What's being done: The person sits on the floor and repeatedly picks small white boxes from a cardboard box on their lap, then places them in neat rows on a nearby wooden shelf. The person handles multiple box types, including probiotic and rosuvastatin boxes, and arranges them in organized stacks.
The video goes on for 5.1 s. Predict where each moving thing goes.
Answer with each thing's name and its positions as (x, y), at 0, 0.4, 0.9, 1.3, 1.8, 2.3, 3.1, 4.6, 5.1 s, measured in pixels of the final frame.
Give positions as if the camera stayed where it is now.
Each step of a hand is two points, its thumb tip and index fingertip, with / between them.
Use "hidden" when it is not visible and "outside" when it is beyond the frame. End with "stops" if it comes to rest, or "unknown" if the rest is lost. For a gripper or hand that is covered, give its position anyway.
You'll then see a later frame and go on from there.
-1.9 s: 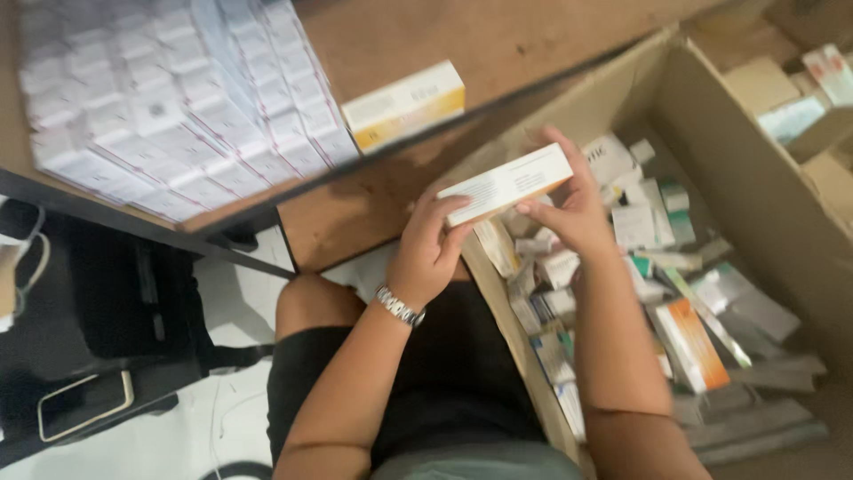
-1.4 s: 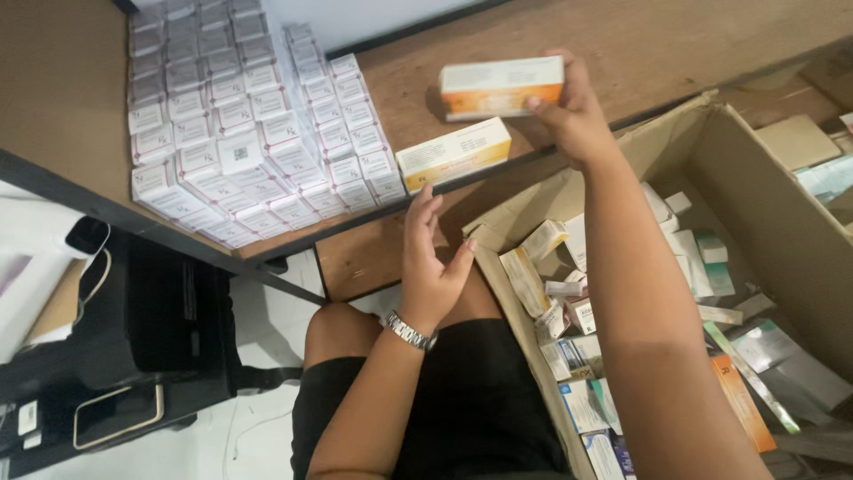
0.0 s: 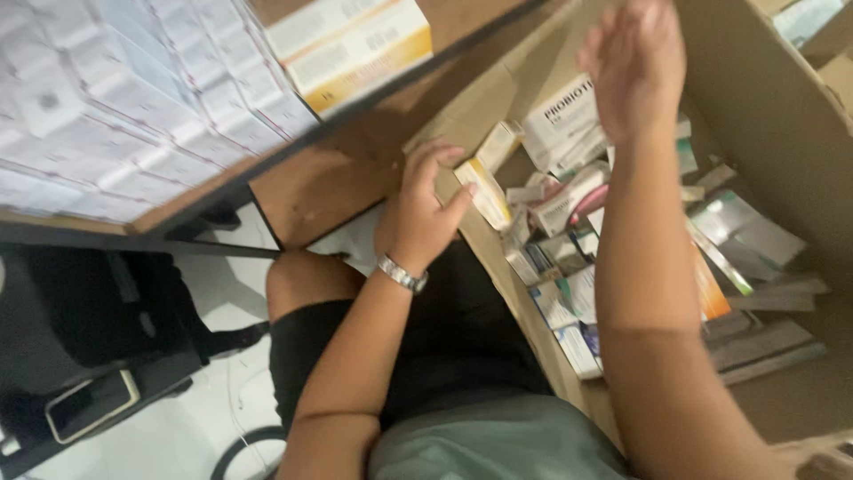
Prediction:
white and yellow medicine box: (485, 195) (481, 187) (541, 163) (549, 161) (493, 163) outside outside outside outside
left hand: (472, 187)/(459, 155) (461, 189)/(449, 158) (527, 228)/(500, 161) (514, 224)/(503, 159) (440, 195)/(456, 161) (429, 173)/(388, 124) (439, 173)/(412, 131) (456, 196)/(419, 125) (483, 210)/(466, 151)
right hand: (653, 32)/(637, 32) (484, 209)/(499, 183) (539, 189)/(523, 160) (510, 197)/(523, 150) (533, 172)/(533, 102) outside outside outside outside

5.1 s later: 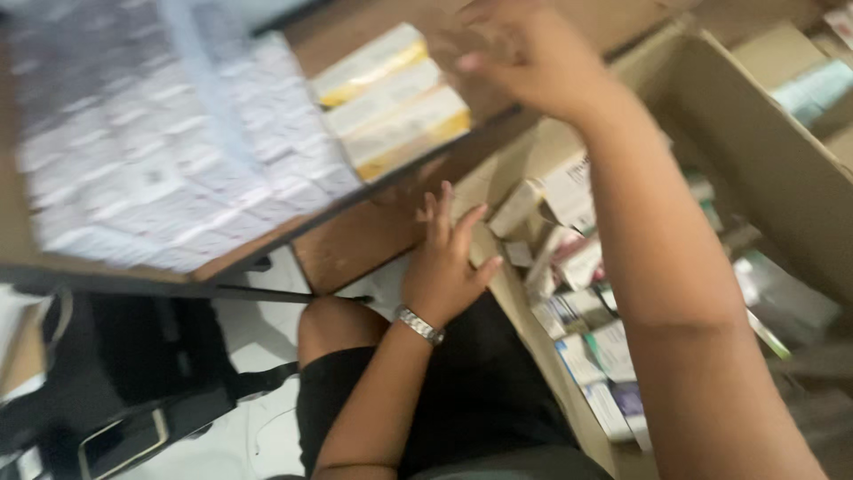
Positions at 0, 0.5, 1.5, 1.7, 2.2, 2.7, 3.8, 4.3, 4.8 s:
white and yellow medicine box: (516, 208) (508, 214) (526, 225) (495, 146) (388, 24) (399, 46) hidden hidden hidden
bright orange and white medicine box: (715, 350) (715, 350) (715, 350) (715, 350) (715, 350) (715, 350) (715, 350) (703, 324) (689, 308)
left hand: (496, 264)/(481, 211) (519, 270)/(511, 247) (507, 256)/(520, 213) (447, 192)/(452, 143) (351, 53)/(359, 3) (350, 64)/(358, 61) (511, 104)/(514, 60) (536, 332)/(537, 308) (547, 330)/(538, 300)
right hand: (477, 71)/(479, 31) (524, 228)/(528, 223) (498, 225)/(520, 195) (502, 194)/(545, 150) (488, 227)/(492, 207) (501, 232)/(504, 219) (518, 285)/(529, 259) (675, 313)/(681, 309) (668, 339)/(698, 317)

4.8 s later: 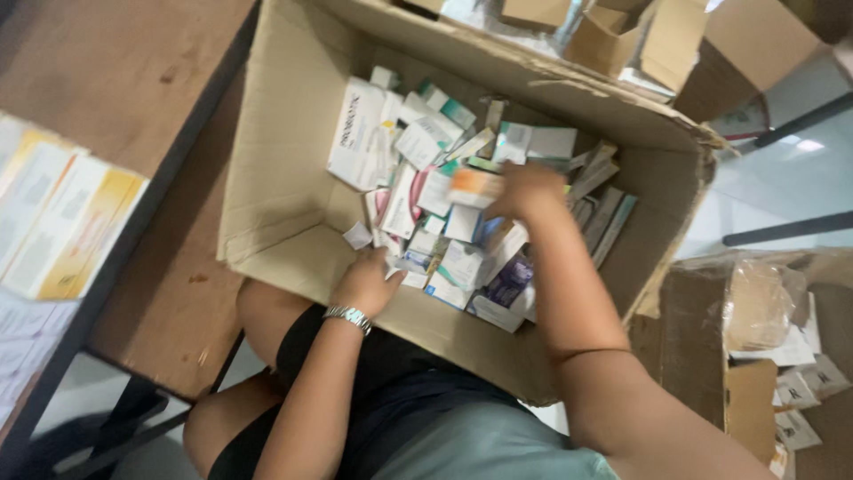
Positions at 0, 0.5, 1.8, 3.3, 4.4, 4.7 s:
bright orange and white medicine box: (480, 188) (366, 268) outside hidden outside outside
pink and white rosuvastatin boxes: (404, 201) (404, 201) (404, 201) (404, 201) (354, 179) (328, 180)
left hand: (404, 272)/(385, 250) (369, 286)/(354, 243) outside (378, 225)/(369, 212) (365, 217)/(324, 194) (316, 216)/(299, 207)
right hand: (495, 218)/(510, 182) (397, 278)/(374, 238) (383, 248)/(371, 218) (384, 265)/(374, 238) (365, 210)/(361, 228) (380, 217)/(393, 206)

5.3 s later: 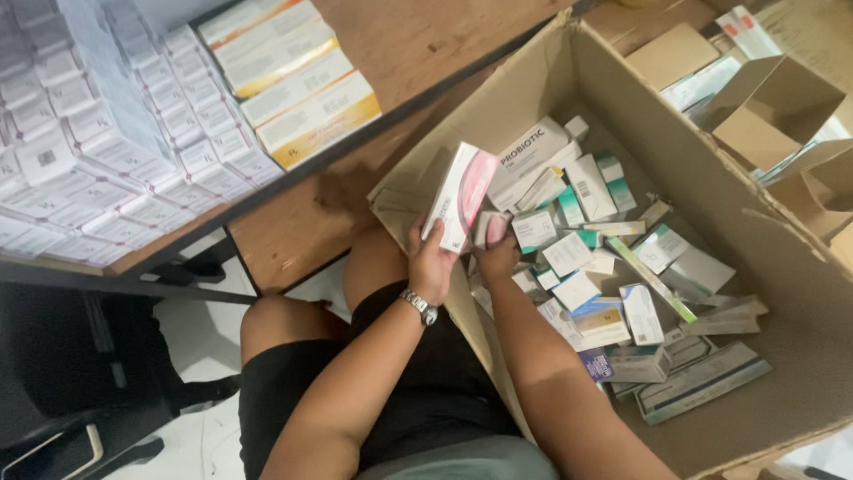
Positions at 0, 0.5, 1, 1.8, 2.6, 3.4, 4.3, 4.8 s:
pink and white rosuvastatin boxes: (461, 197) (451, 200) (453, 202) (496, 184) (482, 181) (428, 36) (397, 110) (397, 110)
small white and teal box: (534, 228) (534, 228) (534, 228) (534, 228) (534, 228) (534, 228) (534, 228) (510, 254)
left hand: (436, 228)/(431, 214) (430, 227)/(427, 218) (434, 224)/(432, 215) (471, 239)/(432, 186) (473, 262)/(459, 194) (445, 218)/(393, 172) (463, 239)/(448, 211) (461, 242)/(453, 227)
right hand: (474, 253)/(509, 238) (464, 268)/(491, 242) (466, 267)/(469, 255) (504, 242)/(487, 208) (540, 136)/(528, 105) outside/(459, 2) (503, 248)/(503, 219) (484, 273)/(501, 245)

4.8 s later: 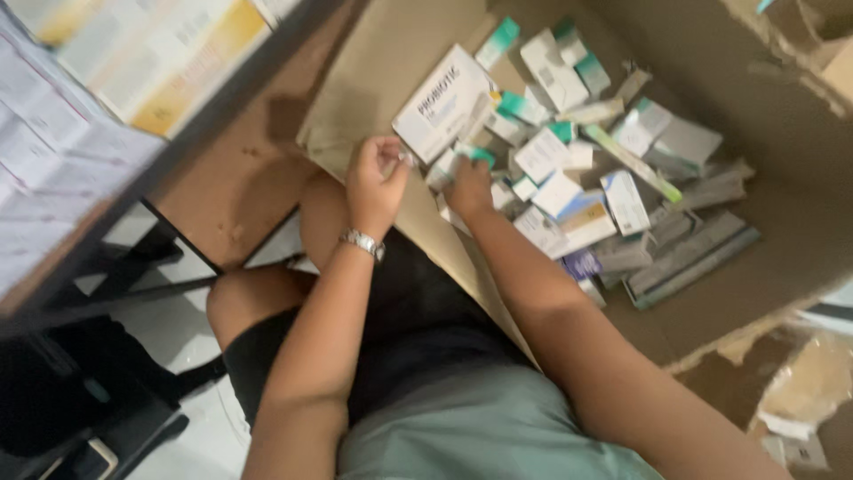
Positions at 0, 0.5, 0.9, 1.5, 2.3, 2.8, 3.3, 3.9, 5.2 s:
small white and teal box: (456, 165) (467, 174) (435, 192) (409, 191) hidden hidden (395, 190) (416, 204) (353, 245)
small white and teal box: (641, 128) (641, 128) (641, 128) (641, 128) (641, 128) (641, 128) (641, 128) (629, 102) (439, 161)
left hand: (406, 159)/(393, 142) (422, 181)/(381, 129) (424, 197)/(412, 155) (425, 194)/(389, 136) (452, 201)/(392, 129) (450, 201)/(374, 123) (382, 167)/(368, 153) (403, 171)/(392, 150) (398, 165)/(411, 156)
right hand: (446, 189)/(460, 153) (467, 183)/(455, 160) (428, 214)/(423, 167) (456, 187)/(459, 136) (452, 178)/(484, 179) (448, 181)/(473, 172) (433, 214)/(427, 131) (587, 115)/(638, 127) (463, 133)/(452, 129)

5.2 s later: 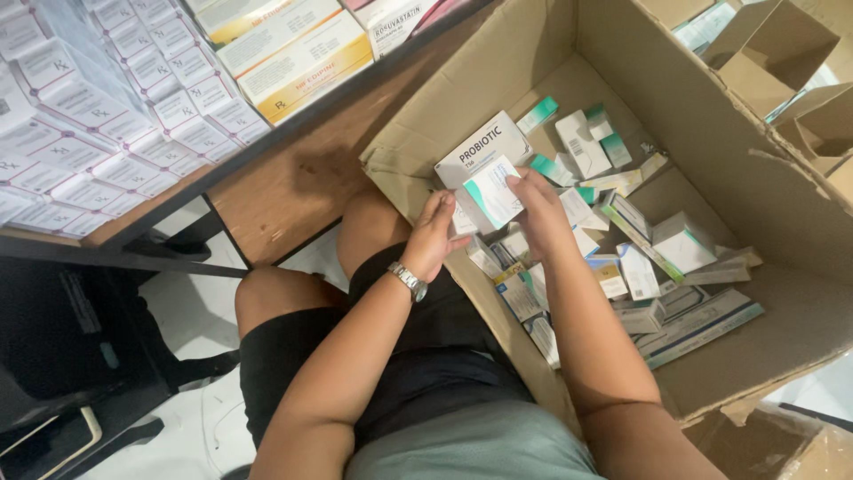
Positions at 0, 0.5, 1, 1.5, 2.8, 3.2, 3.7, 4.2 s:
small white and teal box: (462, 216) (461, 221) (470, 220) (474, 215) (544, 63) outside (497, 130) (517, 126)
small white and teal box: (494, 195) (489, 185) outside outside outside stops
left hand: (449, 199)/(459, 194) (432, 194)/(457, 195) (438, 201)/(462, 199) (444, 199)/(466, 197) (451, 182)/(451, 152) (440, 205)/(443, 187) (481, 195)/(425, 114) (500, 231)/(451, 134)
right hand: (512, 179)/(501, 175) (505, 172)/(509, 154) outside outside (564, 78)/(555, 37) outside (529, 119)/(490, 110) (541, 163)/(525, 81)

